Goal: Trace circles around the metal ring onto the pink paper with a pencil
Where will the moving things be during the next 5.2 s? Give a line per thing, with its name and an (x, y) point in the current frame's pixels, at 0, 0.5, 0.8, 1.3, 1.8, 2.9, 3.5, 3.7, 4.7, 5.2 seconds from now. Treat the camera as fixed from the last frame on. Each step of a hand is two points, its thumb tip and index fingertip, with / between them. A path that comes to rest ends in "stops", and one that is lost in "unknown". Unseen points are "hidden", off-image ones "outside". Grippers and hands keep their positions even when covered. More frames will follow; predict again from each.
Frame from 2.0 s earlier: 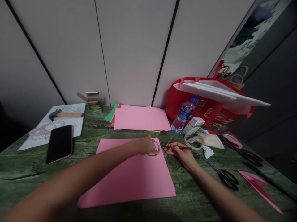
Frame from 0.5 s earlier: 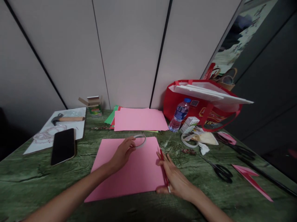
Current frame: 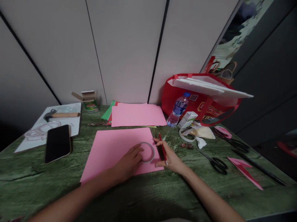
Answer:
red pencil: (163, 149) (170, 144) (168, 145) (167, 146) (170, 143) (144, 133) (145, 132) (150, 129) (173, 142) (175, 151)
left hand: (141, 161)/(142, 163) (145, 164)/(144, 162) (146, 162)/(144, 159) (147, 164)/(145, 156) (148, 163)/(145, 156) (152, 165)/(158, 159) (151, 165)/(157, 159) (152, 165)/(157, 159) (148, 159)/(154, 164) (146, 155)/(156, 161)
right hand: (153, 165)/(156, 148) (165, 142)/(163, 142) (163, 143)/(161, 143) (162, 143)/(159, 143) (166, 139)/(161, 139) (140, 136)/(142, 139) (141, 136)/(142, 138) (146, 134)/(147, 136) (168, 143)/(167, 146) (167, 149)/(165, 150)

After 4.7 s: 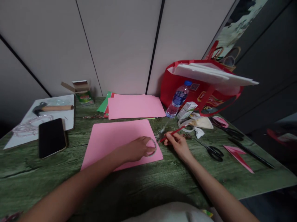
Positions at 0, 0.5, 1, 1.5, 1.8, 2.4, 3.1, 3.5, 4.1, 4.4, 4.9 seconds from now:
red pencil: (172, 133) (174, 141) (178, 165) (162, 173) (172, 174) (178, 127) (126, 136) (124, 139) (122, 140) (124, 131) (141, 122)
left hand: (147, 150)/(153, 155) (144, 146)/(154, 152) (146, 147)/(154, 150) (144, 149)/(154, 150) (144, 149)/(155, 149) (149, 147)/(155, 151) (156, 151)/(158, 151) (154, 152)/(158, 153) unknown
right hand: (167, 134)/(165, 137) (166, 140)/(163, 141) (167, 160)/(164, 162) (156, 171)/(152, 169) (165, 171)/(161, 170) (170, 130)/(168, 130) (133, 144)/(133, 146) (134, 145)/(131, 150) (131, 146)/(129, 150) (127, 141)/(129, 139) (138, 127)/(140, 127)

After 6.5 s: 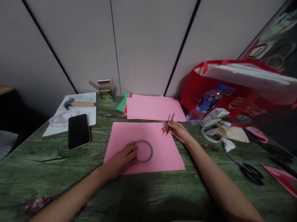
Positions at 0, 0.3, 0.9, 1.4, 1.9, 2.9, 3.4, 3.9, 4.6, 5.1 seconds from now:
red pencil: (170, 124) (170, 124) (169, 123) (143, 125) (135, 130) (153, 127) (169, 134) (169, 148) (179, 171) (165, 188)
left hand: (138, 161)/(139, 158) (137, 160)/(140, 156) (140, 163)/(142, 159) (145, 163)/(153, 161) (143, 163)/(154, 161) (146, 162)/(151, 162) (148, 165)/(150, 168) (140, 159)/(147, 167) (147, 162)/(150, 165) (145, 161)/(150, 161)
right hand: (168, 123)/(166, 125) (168, 123)/(167, 125) (166, 122)/(167, 125) (138, 126)/(141, 127) (132, 133)/(134, 134) (150, 128)/(152, 131) (165, 137)/(165, 138) (163, 144)/(162, 148) (169, 166)/(170, 171) (158, 185)/(153, 184)

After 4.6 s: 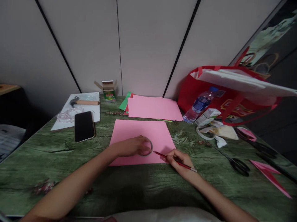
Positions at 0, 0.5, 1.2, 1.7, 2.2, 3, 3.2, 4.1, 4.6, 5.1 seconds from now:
red pencil: (174, 161) (162, 173) (139, 171) (151, 178) (162, 176) (172, 130) (155, 119) (129, 134) (156, 113) (176, 139)
left hand: (147, 153)/(150, 156) (145, 153)/(149, 154) (146, 152)/(148, 154) (144, 153)/(149, 153) (144, 152)/(150, 152) (141, 153)/(149, 158) (141, 155)/(151, 156) (154, 177)/(150, 153) (149, 167)/(149, 148) (120, 131)/(115, 131)
right hand: (166, 156)/(167, 162) (156, 171)/(152, 170) (137, 166)/(137, 166) (145, 174)/(145, 172) (157, 172)/(153, 172) (165, 131)/(163, 129) (151, 121)/(151, 121) (128, 137)/(128, 137) (151, 115)/(152, 116) (173, 138)/(174, 136)

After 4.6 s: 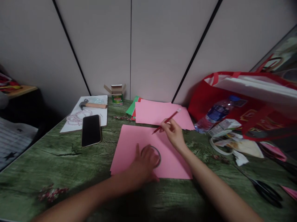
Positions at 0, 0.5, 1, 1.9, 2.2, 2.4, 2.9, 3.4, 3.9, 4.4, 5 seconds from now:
red pencil: (167, 121) (188, 151) (207, 149) (159, 152) (162, 152) (163, 151) (168, 146) (174, 140) (159, 132) (149, 132) (157, 132)
pink paper sheets: (150, 150) (152, 151) (172, 152) stops
left hand: (157, 180)/(157, 159) (128, 138)/(122, 137) (145, 140)/(139, 137) (141, 173)/(144, 136) (142, 171)/(143, 134) (143, 171)/(143, 133) (144, 169)/(142, 132) (150, 165)/(162, 162) (148, 168)/(160, 164) stops
right hand: (162, 123)/(162, 124) (185, 149)/(185, 147) (197, 150)/(199, 147) (150, 169)/(153, 153) (153, 171)/(156, 152) (155, 168)/(159, 151) (161, 151)/(163, 146) (171, 138)/(168, 139) (154, 131)/(155, 134) (145, 135)/(145, 138) (153, 133)/(153, 137)

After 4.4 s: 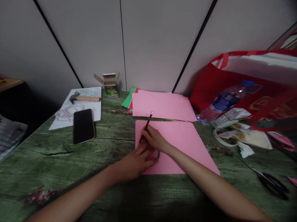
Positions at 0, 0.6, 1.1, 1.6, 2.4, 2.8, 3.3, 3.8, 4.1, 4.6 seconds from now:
red pencil: (146, 127) (155, 126) (167, 129) (179, 136) (182, 147) (186, 167) (180, 185) (181, 185) (188, 181) (183, 189)
left hand: (145, 165)/(159, 161) (145, 164)/(158, 161) (150, 163)/(158, 161) (154, 163)/(156, 164) (153, 162)/(156, 163) (150, 160)/(157, 162) (146, 156)/(156, 162) (146, 156)/(156, 161) (145, 155)/(157, 162) (147, 157)/(156, 161)
right hand: (141, 130)/(142, 133) (150, 128)/(151, 132) (161, 130)/(161, 135) (174, 139)/(171, 139) (174, 147)/(169, 148) (176, 167)/(171, 167) (172, 181)/(164, 177) (173, 183)/(166, 179) (178, 177)/(173, 175) (174, 186)/(168, 182)

